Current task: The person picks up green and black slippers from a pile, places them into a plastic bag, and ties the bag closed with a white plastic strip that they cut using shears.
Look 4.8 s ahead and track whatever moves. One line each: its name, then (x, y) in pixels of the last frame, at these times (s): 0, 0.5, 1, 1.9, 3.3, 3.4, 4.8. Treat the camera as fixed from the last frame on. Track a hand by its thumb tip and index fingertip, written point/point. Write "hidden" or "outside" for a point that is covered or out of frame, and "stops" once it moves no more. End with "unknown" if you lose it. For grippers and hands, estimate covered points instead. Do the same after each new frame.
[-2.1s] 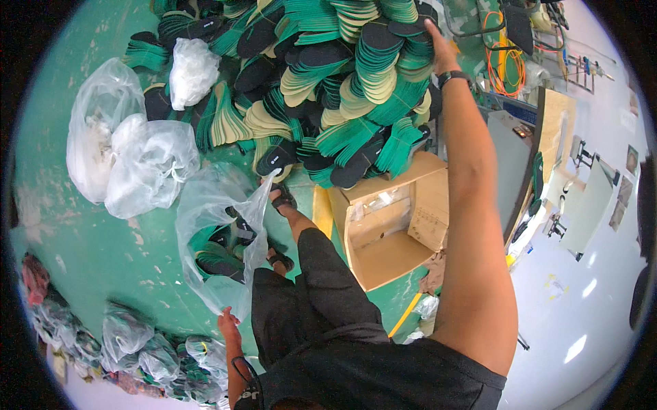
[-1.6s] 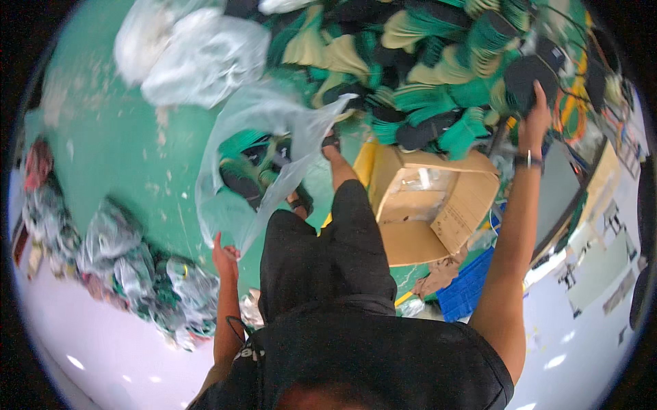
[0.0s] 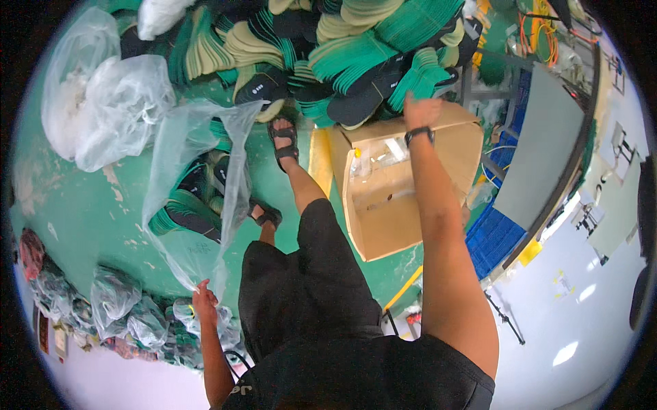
clear plastic bag: (197, 190) (201, 194) (201, 186) (195, 195) (197, 205) (193, 204) (200, 197)
green and black insole bundle: (421, 80) (428, 98) (419, 95) (417, 101) (347, 149) (320, 163) hidden
left hand: (203, 280)/(208, 279) (190, 285)/(198, 276) (196, 288)/(205, 279) (198, 286)/(204, 274) (191, 288)/(200, 273) (192, 288)/(201, 273) (206, 285)/(215, 278)
right hand: (410, 91)/(443, 101) (436, 99)/(442, 109) (418, 95)/(446, 107) (430, 110)/(432, 114) (366, 160)/(367, 144) (337, 171)/(336, 157) (129, 125)/(122, 103)

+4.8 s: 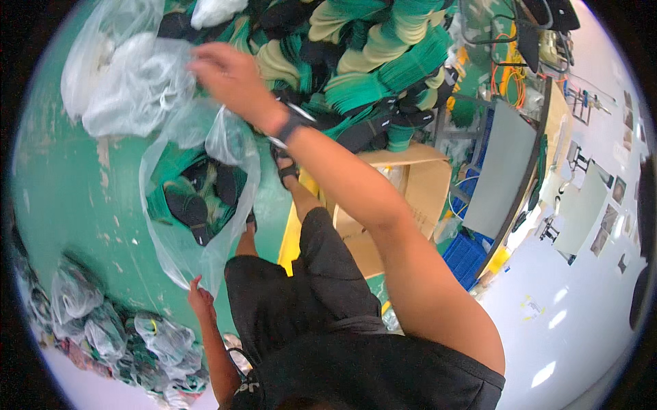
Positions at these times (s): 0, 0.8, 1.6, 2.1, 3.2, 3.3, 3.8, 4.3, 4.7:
clear plastic bag: (200, 190) (202, 181) (191, 205) (207, 191) (208, 189) (205, 194) (202, 214) (203, 195) (202, 187)
green and black insole bundle: (416, 61) (430, 57) (259, 160) (235, 160) stops
green and black insole bundle: (359, 90) (359, 90) (359, 90) (359, 90) (374, 97) (373, 103) (214, 203) (210, 169) (210, 169)
left hand: (191, 280)/(200, 275) (192, 269)/(201, 268) (193, 281)/(190, 267) (191, 288)/(193, 278) (207, 276)/(210, 272) (202, 282)/(207, 275) (186, 291)/(190, 276) (189, 287)/(198, 277) (195, 275)/(204, 270)
right hand: (208, 72)/(207, 53) (403, 54)/(445, 74) (261, 175)/(260, 166) (307, 147)/(322, 140) (367, 93)/(378, 97) (365, 93)/(372, 100) (219, 216)/(220, 201) (351, 151)/(360, 147) (387, 130)/(374, 133)

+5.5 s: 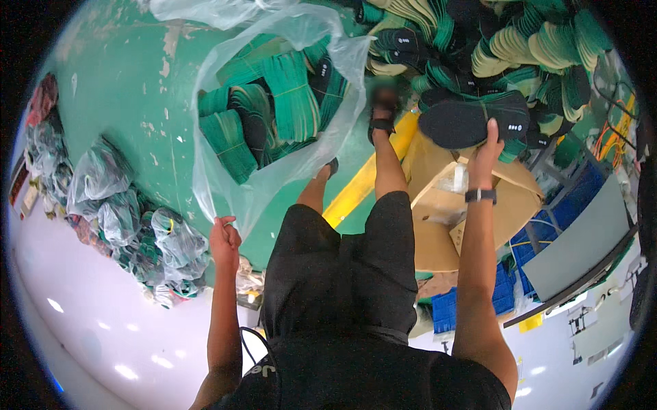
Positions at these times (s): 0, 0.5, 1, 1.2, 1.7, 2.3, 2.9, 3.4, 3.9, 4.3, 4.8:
clear plastic bag: (272, 108) (264, 115) (273, 111) (272, 103) (280, 116) (258, 121) (251, 128) (240, 138) (263, 125) (259, 117) (253, 127)
green and black insole bundle: (474, 120) (253, 145) (252, 166) stops
green and black insole bundle: hidden (458, 118) (452, 111) (462, 112) (462, 110) (214, 83) (214, 83) hidden hidden hidden hidden
left hand: (216, 217)/(232, 216) (204, 220)/(220, 207) (235, 219)/(241, 213) (228, 218)/(238, 215) (216, 217)/(223, 204) (201, 225)/(209, 204) (207, 230)/(218, 210) (180, 235)/(189, 225) (201, 230)/(206, 226) (222, 224)/(222, 220) (201, 224)/(207, 221)
right hand: (493, 122)/(492, 120) (273, 183)/(276, 168) (460, 112)/(459, 125) (470, 104)/(468, 118) (475, 108)/(477, 109) (265, 107)/(282, 93) (315, 67)/(347, 62) (214, 179)/(231, 174) (362, 93)/(378, 103) (480, 100)/(488, 110) (482, 100)/(505, 115)

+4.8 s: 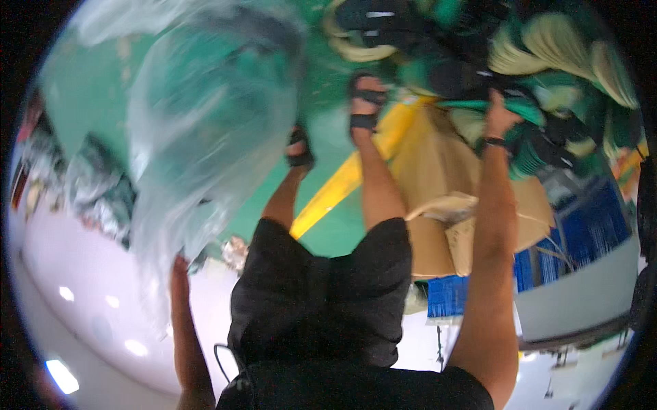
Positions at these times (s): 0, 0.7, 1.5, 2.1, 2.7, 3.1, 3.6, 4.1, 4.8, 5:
clear plastic bag: (210, 133) (167, 200) (150, 229) (164, 210) (149, 226) (150, 223) (166, 208) (200, 121) (204, 118) (208, 122)
green and black insole bundle: (491, 102) (79, 336) (156, 200) (139, 219) (161, 169) (175, 119) stops
green and black insole bundle: (441, 74) (441, 74) (441, 74) (441, 74) (441, 74) (441, 74) (441, 74) (441, 74) (449, 66) (401, 103)
left hand: (168, 247)/(175, 242) (150, 258)/(152, 238) (157, 260)/(160, 238) (158, 263)/(163, 242) (156, 263)/(162, 241) (156, 262)/(161, 242) (160, 258)/(170, 243) (185, 246)/(193, 241) (169, 247)/(179, 238) (169, 252)/(171, 241)
right hand: (495, 91)/(522, 113) (114, 305)/(63, 273) (177, 155)/(178, 132) (115, 111)/(110, 90) (180, 154)/(146, 133) (205, 158)/(213, 99) (398, 103)/(417, 63) (461, 84)/(437, 96) (462, 66)/(451, 60) (444, 94)/(438, 83)

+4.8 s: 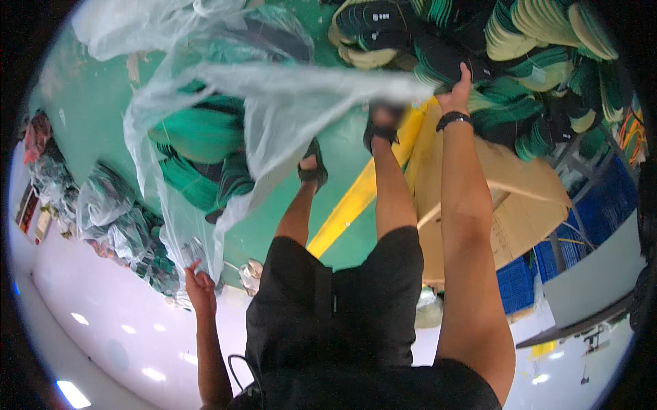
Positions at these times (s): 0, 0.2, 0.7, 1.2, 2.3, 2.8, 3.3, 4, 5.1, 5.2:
clear plastic bag: (216, 138) (220, 141) (177, 220) (168, 238) (219, 124) (221, 123) (214, 148) (171, 218) (217, 155) (216, 148)
green and black insole bundle: (447, 61) (414, 94) (92, 342) (157, 228) hidden hidden hidden hidden hidden hidden
green and black insole bundle: (544, 133) hidden hidden hidden (532, 127) (526, 125) (515, 118) (182, 256) (238, 201) (238, 201)
left hand: (186, 270)/(197, 261) (186, 275)/(187, 264) (175, 280)/(176, 266) (174, 285)/(174, 266) (211, 228)/(213, 229) (203, 234)/(205, 236) (195, 251)/(201, 253) (168, 280)/(170, 260) (195, 261)/(199, 251) (203, 258)/(205, 248)
right hand: (458, 63)/(446, 59) (447, 88)/(439, 80) (141, 284)/(61, 299) (192, 192)/(162, 196) (542, 134)/(531, 141) (542, 124)/(530, 129) (539, 126)/(528, 112) (182, 291)/(178, 244) (410, 134)/(413, 127) (409, 84)/(418, 73)

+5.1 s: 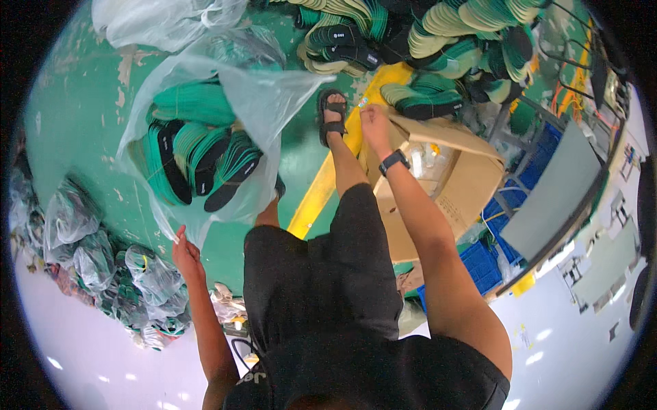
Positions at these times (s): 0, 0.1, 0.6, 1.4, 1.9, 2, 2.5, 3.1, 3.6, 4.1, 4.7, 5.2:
clear plastic bag: (210, 133) (207, 132) (205, 139) (215, 140) (228, 145) (230, 142) (180, 168) (195, 147) (225, 148) (229, 137) (173, 179) (178, 173)
green and black insole bundle: (349, 57) (349, 57) (331, 73) (310, 78) (335, 73) (348, 71) (257, 138) (183, 184) stops
green and black insole bundle: (333, 38) (333, 38) (333, 38) (333, 38) (333, 38) (333, 38) (333, 38) (333, 38) (321, 42) (326, 53) (181, 122) (198, 108)
left hand: (181, 234)/(183, 225) (189, 230)/(190, 223) (195, 229)/(197, 223) (188, 236)/(197, 244) (168, 256)/(178, 244) (159, 257)/(165, 242) (158, 252)/(159, 233) (162, 244)/(167, 229) (170, 255)/(177, 242) (165, 249)/(166, 235) stops
right hand: (363, 113)/(364, 109) (360, 84)/(366, 76) (336, 71)/(351, 61) (321, 94)/(332, 62) (345, 93)/(360, 73) (350, 98)/(365, 81) (299, 172)/(283, 135) (285, 119)/(289, 107) (342, 50)/(322, 25) (332, 76)/(343, 62) (212, 151)/(200, 100) (233, 134)/(228, 83)

